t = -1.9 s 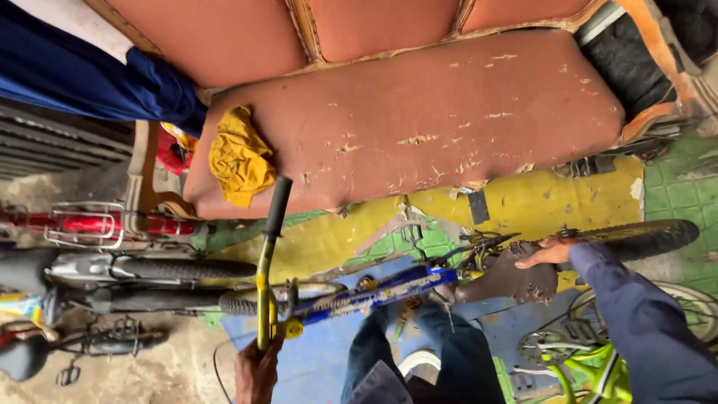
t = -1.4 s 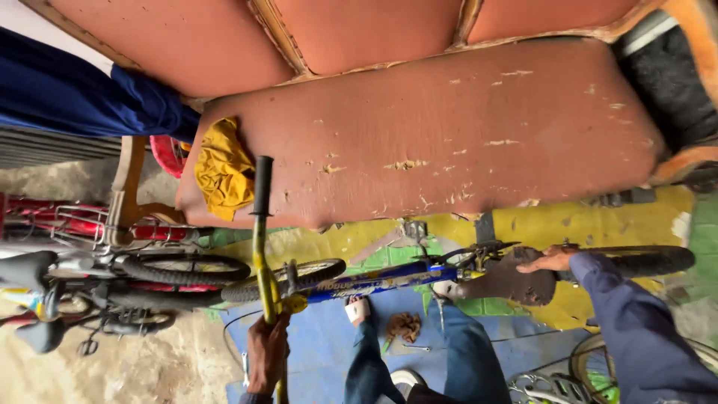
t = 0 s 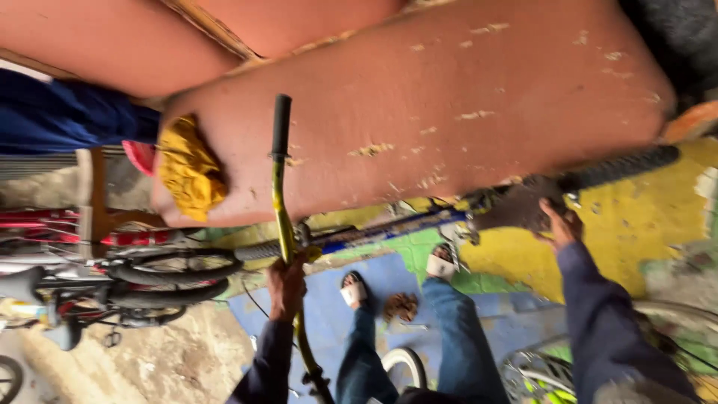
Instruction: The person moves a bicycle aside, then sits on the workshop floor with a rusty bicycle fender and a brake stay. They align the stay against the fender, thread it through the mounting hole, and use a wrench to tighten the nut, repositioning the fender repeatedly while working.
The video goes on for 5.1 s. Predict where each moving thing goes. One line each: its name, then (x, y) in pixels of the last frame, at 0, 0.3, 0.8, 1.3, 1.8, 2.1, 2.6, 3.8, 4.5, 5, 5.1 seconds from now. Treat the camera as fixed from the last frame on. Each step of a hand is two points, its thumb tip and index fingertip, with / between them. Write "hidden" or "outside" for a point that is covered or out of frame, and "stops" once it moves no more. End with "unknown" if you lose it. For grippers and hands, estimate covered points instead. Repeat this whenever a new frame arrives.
blue bicycle with yellow handlebars: (393, 229) (394, 222) (404, 217) (407, 221) (401, 221) (405, 218) (403, 216) (409, 215) (244, 312) stops
left hand: (303, 248)/(301, 261) (299, 213)/(303, 233) (304, 191)/(305, 203) (306, 196)/(280, 192) (293, 202)/(284, 199) (296, 197)/(294, 206) (299, 199)/(296, 215) (322, 187)/(287, 184) (248, 305)/(206, 297) (230, 371)/(215, 374) (228, 388)/(217, 392)
right hand: (538, 193)/(549, 196) (538, 180)/(548, 181) (509, 210)/(556, 202) (484, 276)/(506, 265) (524, 233)/(556, 224) (560, 205)/(582, 202) (594, 166)/(608, 182) (536, 252)/(530, 268) (386, 206)/(389, 199) (225, 337)/(221, 325) (218, 348)/(217, 334)

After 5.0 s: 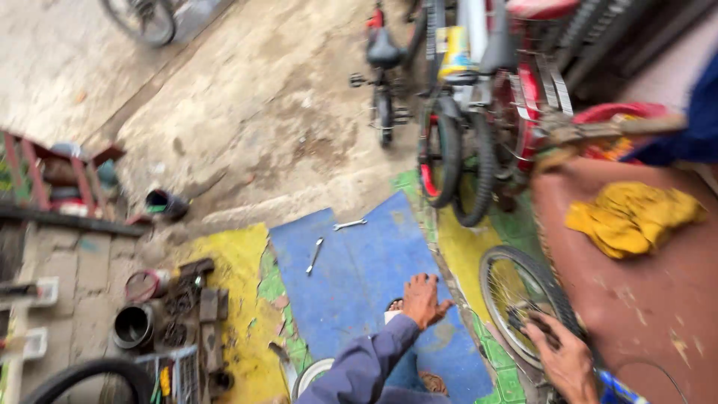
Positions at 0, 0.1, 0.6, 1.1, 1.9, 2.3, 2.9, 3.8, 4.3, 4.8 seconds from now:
long steel wrench: (314, 256) (314, 256) (314, 256) (314, 256) (314, 256) (314, 256) (314, 256) (313, 283) (312, 298) (346, 358)
short steel wrench: (350, 224) (350, 224) (350, 224) (350, 224) (350, 224) (350, 224) (350, 224) (325, 270) (312, 294) (350, 354)
left hand: (454, 301)/(437, 274) (425, 290)/(408, 269) (366, 263)/(350, 257) (324, 288)/(313, 299) (346, 343)/(343, 358) (359, 324)/(358, 335) (328, 304)/(323, 312) unknown
right hand: (531, 327)/(532, 312) (504, 309)/(508, 297) (440, 242)/(441, 234) (350, 203)/(350, 200) (312, 247)/(312, 242) (335, 232)/(337, 225) (356, 233)/(354, 221) unknown

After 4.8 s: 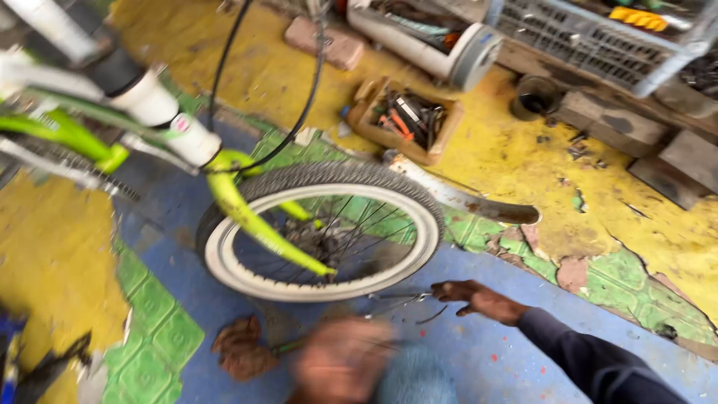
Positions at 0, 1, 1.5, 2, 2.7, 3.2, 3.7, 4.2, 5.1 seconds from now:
rusty white fender with wire stay: (460, 198) (460, 198) (460, 198) (460, 198) (460, 198) (460, 198) (451, 192) (455, 193) (522, 203)
brown rag: (241, 348) (459, 219) hidden hidden (486, 157) (444, 202) (436, 294) (430, 290) (477, 197)
long steel wrench: (398, 299) hidden hidden hidden (442, 293) stops
short steel wrench: (398, 305) hidden hidden hidden (418, 301) stops
left hand: (363, 344)/(357, 329) (483, 274)/(496, 250) (585, 129)/(628, 142) (537, 154)/(581, 184) (485, 161)/(496, 150) (447, 170)/(453, 166) (466, 282)/(456, 280) (464, 280)/(442, 278) (508, 169)/(485, 148)
right hand: (453, 290)/(434, 285) (499, 230)/(467, 212) (654, 206)/(645, 165) (612, 182)/(572, 182) (522, 231)/(530, 184) (489, 234)/(479, 220) (499, 220)/(500, 193) (501, 232)/(518, 218) (548, 254)/(572, 236)

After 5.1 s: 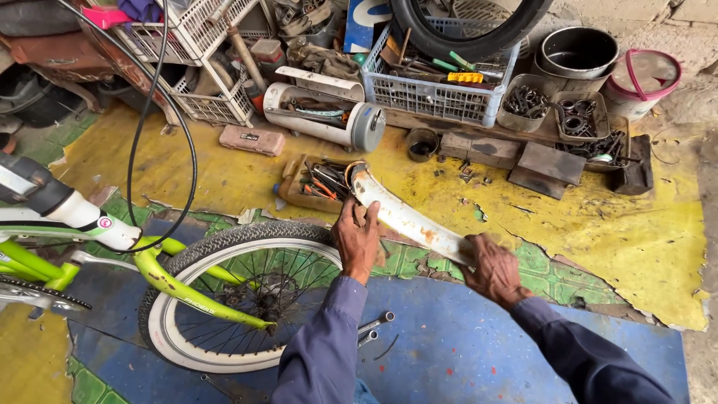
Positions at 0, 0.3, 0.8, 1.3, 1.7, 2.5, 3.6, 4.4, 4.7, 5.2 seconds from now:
rusty white fender with wire stay: (415, 227) (405, 256) (405, 272) (405, 278) (411, 283) (459, 322) (450, 275) (429, 291) (424, 285) (422, 280)
brown rag: (368, 230) (372, 243) (370, 248) (377, 246) (387, 240) (390, 291) (391, 264) (385, 240) (415, 225) (444, 216)
left hand: (380, 203)/(362, 192) (363, 203)/(360, 203) (367, 210)/(366, 209) (376, 214)/(373, 213) (393, 222)/(391, 212) (414, 280)/(397, 273) (390, 232)/(396, 240) (406, 224)/(411, 216) (393, 220)/(397, 214) (392, 218)/(393, 202)
right hand: (455, 264)/(469, 244) (421, 292)/(427, 276) (410, 279)/(416, 276) (418, 226)/(421, 215) (410, 230)/(413, 222) (426, 263)/(431, 267) (439, 222)/(445, 228) (411, 235)/(418, 235) (422, 217)/(427, 220) (459, 193)/(454, 201)

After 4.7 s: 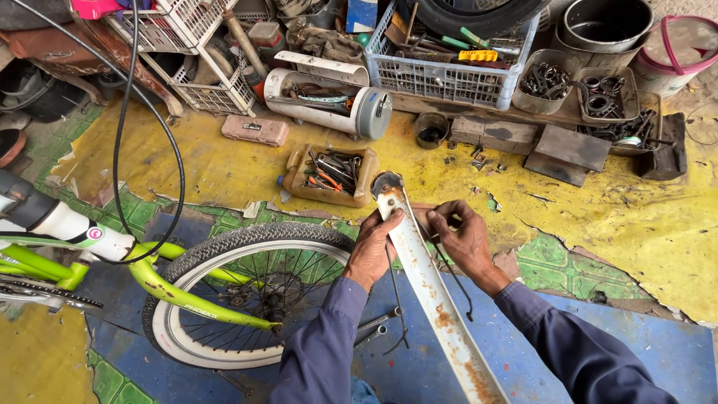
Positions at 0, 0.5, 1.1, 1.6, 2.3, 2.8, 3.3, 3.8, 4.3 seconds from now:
rusty white fender with wire stay: (432, 294) (431, 290) (431, 291) (432, 297) (440, 308) (447, 306) (440, 295) (413, 277) (405, 291)
brown rag: (424, 221) (454, 210) (445, 231) (452, 218) (420, 237) (424, 244) (419, 243) (448, 239) (421, 283)
left hand: (401, 216)/(404, 209) (399, 215)/(400, 197) (407, 228)/(407, 200) (409, 230)/(411, 204) (414, 236)/(418, 211) (406, 236)/(410, 215) (404, 234)/(409, 208) (395, 218)/(392, 197) (399, 233)/(399, 212)
right hand: (432, 213)/(437, 214) (471, 185)/(466, 193) (451, 208)/(451, 210) (444, 203)/(446, 202) (414, 228)/(413, 212) (415, 222)/(415, 214) (409, 224)/(403, 223) (444, 229)/(442, 225) (423, 286)/(417, 284)

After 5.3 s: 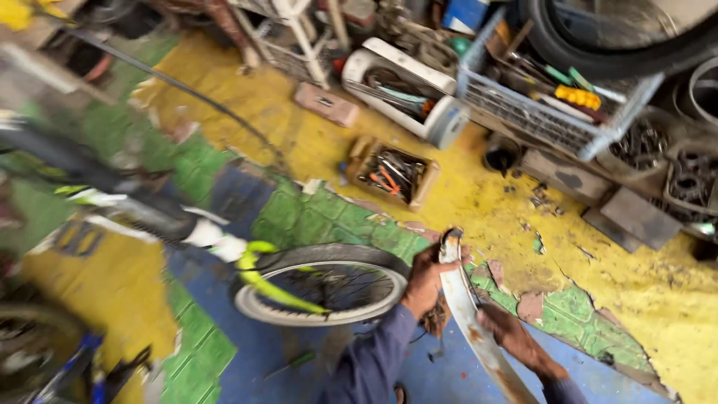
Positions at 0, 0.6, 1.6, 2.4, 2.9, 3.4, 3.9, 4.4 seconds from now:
rusty white fender with wire stay: (471, 323) outside outside outside outside outside outside outside
left hand: (458, 265)/(462, 242) outside/(307, 369) outside outside outside outside outside outside
right hand: (481, 310)/(470, 309) outside/(400, 397) outside outside outside outside outside outside

